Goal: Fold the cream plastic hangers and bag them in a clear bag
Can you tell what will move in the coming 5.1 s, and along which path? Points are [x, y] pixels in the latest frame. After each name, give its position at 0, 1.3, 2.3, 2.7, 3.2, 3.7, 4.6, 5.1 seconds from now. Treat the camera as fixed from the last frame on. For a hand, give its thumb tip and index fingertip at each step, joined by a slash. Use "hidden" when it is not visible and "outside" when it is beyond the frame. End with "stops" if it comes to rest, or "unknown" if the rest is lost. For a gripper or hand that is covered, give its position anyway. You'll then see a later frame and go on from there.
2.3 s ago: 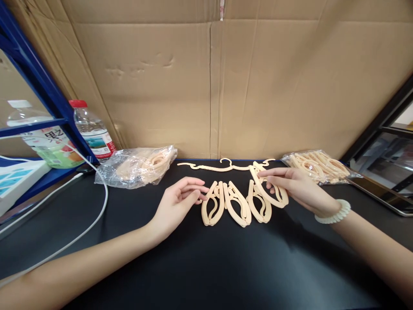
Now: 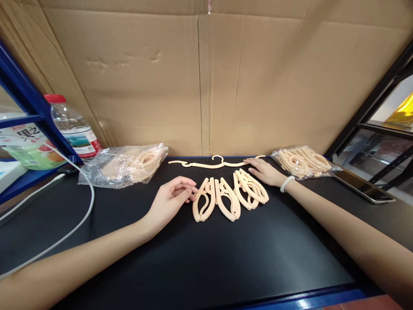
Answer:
cream plastic folding hanger: [219, 164] [241, 138] [226, 165] [223, 165] [225, 163] [224, 166] [220, 162] [225, 198]
left hand: [195, 188]/[195, 187] [192, 185]/[192, 181] [181, 176]/[185, 171] [193, 189]/[195, 170] [201, 200]/[198, 171] [189, 182]/[191, 171] [185, 179]/[188, 170] [193, 185]/[193, 182]
right hand: [250, 169]/[243, 163] [280, 150]/[281, 153] [262, 167]/[264, 172] [260, 167]/[261, 171] [261, 166]/[259, 165] [264, 165]/[257, 162] [258, 168]/[257, 164] [266, 161]/[262, 153]

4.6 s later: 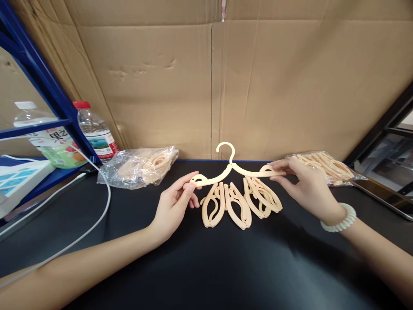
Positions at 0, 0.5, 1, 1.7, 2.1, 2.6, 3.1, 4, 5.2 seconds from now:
cream plastic folding hanger: [268, 195] [268, 195] [268, 195] [268, 195] [268, 195] [268, 195] [268, 195] hidden [252, 169]
cream plastic folding hanger: [237, 207] [237, 207] [237, 207] [237, 207] [237, 207] [237, 207] [237, 207] [237, 207] [232, 176]
cream plastic folding hanger: [214, 207] [214, 207] [214, 207] [214, 207] [214, 207] [214, 207] [214, 207] [214, 207] [216, 174]
cream plastic folding hanger: [231, 166] [236, 204] [228, 217] [227, 215] [224, 219] [225, 216] [226, 220] [195, 192] [198, 171]
left hand: [196, 183]/[199, 173] [204, 189]/[204, 186] [215, 199]/[213, 193] [219, 208]/[222, 200] [221, 208]/[223, 206] [219, 205]/[218, 209] [223, 212]/[223, 208] [195, 186]/[194, 174] [222, 187]/[223, 173]
right hand: [272, 174]/[271, 170] [282, 168]/[276, 159] [247, 222]/[231, 213] [245, 233]/[224, 212] [246, 246]/[225, 215] [248, 242]/[228, 212] [247, 257]/[223, 217] [252, 209]/[241, 188] [232, 191]/[227, 172]

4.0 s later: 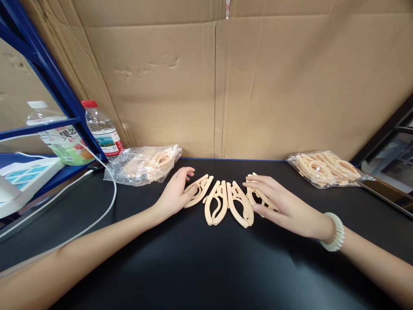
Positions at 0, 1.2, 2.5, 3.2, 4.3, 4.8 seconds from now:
cream plastic folding hanger: [257, 198] hidden [254, 173] stops
cream plastic folding hanger: [240, 204] [234, 174] stops
cream plastic folding hanger: [216, 203] [218, 172] stops
cream plastic folding hanger: [197, 190] [200, 169] [205, 166] stops
clear plastic bag: [139, 165] [139, 165] [143, 161] [220, 214] [226, 206] [226, 209]
left hand: [198, 184]/[196, 173] [225, 185]/[225, 171] [171, 164]/[186, 151] [250, 279]/[261, 250] [230, 231]/[229, 236] [227, 218]/[230, 205]
right hand: [254, 207]/[243, 186] [234, 189]/[229, 171] [248, 187]/[242, 183] [239, 212]/[230, 199] [251, 213]/[228, 206] [244, 210]/[231, 206]

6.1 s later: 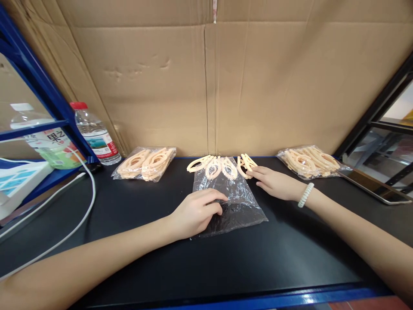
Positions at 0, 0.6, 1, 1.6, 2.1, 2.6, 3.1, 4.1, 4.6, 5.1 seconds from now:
cream plastic folding hanger: [251, 165] [263, 177] [259, 184] [260, 181] [241, 212] [238, 221] [231, 194] [227, 181] [225, 182] [228, 188]
left hand: [211, 206]/[221, 215] [211, 207]/[220, 216] [211, 206]/[220, 217] [211, 208]/[221, 216] [214, 209]/[228, 211] [219, 212]/[232, 202] [221, 217]/[231, 200] [221, 217]/[232, 199] [222, 219]/[233, 202] [222, 219]/[234, 206]
right hand: [258, 181]/[247, 174] [263, 191]/[254, 188] [271, 188]/[252, 178] [274, 182]/[264, 182] [276, 224]/[256, 216] [262, 246]/[241, 236] [235, 213]/[227, 201] [231, 196]/[222, 190] [231, 195]/[232, 197] [242, 168]/[224, 161]

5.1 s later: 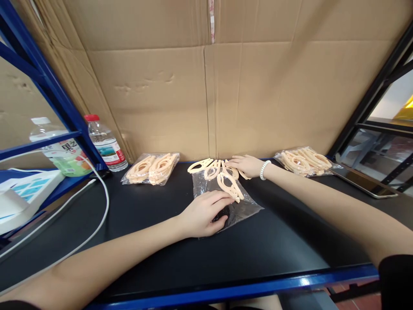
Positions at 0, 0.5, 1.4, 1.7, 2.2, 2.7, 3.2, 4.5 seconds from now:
cream plastic folding hanger: [243, 171] [250, 173] [271, 189] [277, 186] [244, 216] [222, 195] [220, 184] [225, 191]
cream plastic folding hanger: [230, 170] [230, 170] [230, 170] [230, 170] [230, 170] [230, 170] [230, 170] [240, 173]
clear plastic bag: [223, 199] [222, 200] [224, 201] [224, 202] [222, 202] [221, 204] [220, 203] [231, 206]
left hand: [226, 216]/[236, 203] [225, 216]/[237, 204] [225, 215]/[236, 210] [219, 218]/[231, 215] [213, 219]/[228, 204] [214, 220]/[230, 202] [212, 218]/[227, 201] [214, 223]/[235, 214]
right hand: [242, 170]/[225, 164] [259, 173]/[242, 168] [290, 197]/[275, 191] [294, 183]/[288, 180] [266, 232]/[250, 226] [231, 217]/[225, 211] [227, 210]/[228, 213] [245, 169]/[229, 166]

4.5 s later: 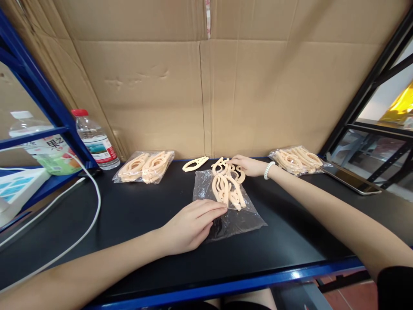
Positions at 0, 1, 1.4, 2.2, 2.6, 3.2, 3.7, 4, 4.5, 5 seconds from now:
cream plastic folding hanger: [236, 171] [234, 172] [242, 177] [255, 181] [252, 180] [261, 191] [253, 236] [229, 226] [206, 192] [205, 188]
left hand: [209, 222]/[230, 213] [209, 222]/[230, 213] [210, 222]/[230, 214] [210, 222]/[229, 212] [210, 222]/[230, 213] [210, 223]/[230, 213] [210, 223]/[229, 211] [209, 222]/[230, 206] [207, 224]/[226, 201] [207, 225]/[226, 203]
right hand: [240, 167]/[225, 164] [241, 169]/[226, 166] [251, 174]/[248, 173] [274, 185]/[267, 176] [270, 187]/[263, 184] [280, 193]/[274, 187] [287, 251]/[273, 238] [248, 262]/[235, 254] [211, 231]/[211, 226] [224, 221]/[220, 227]

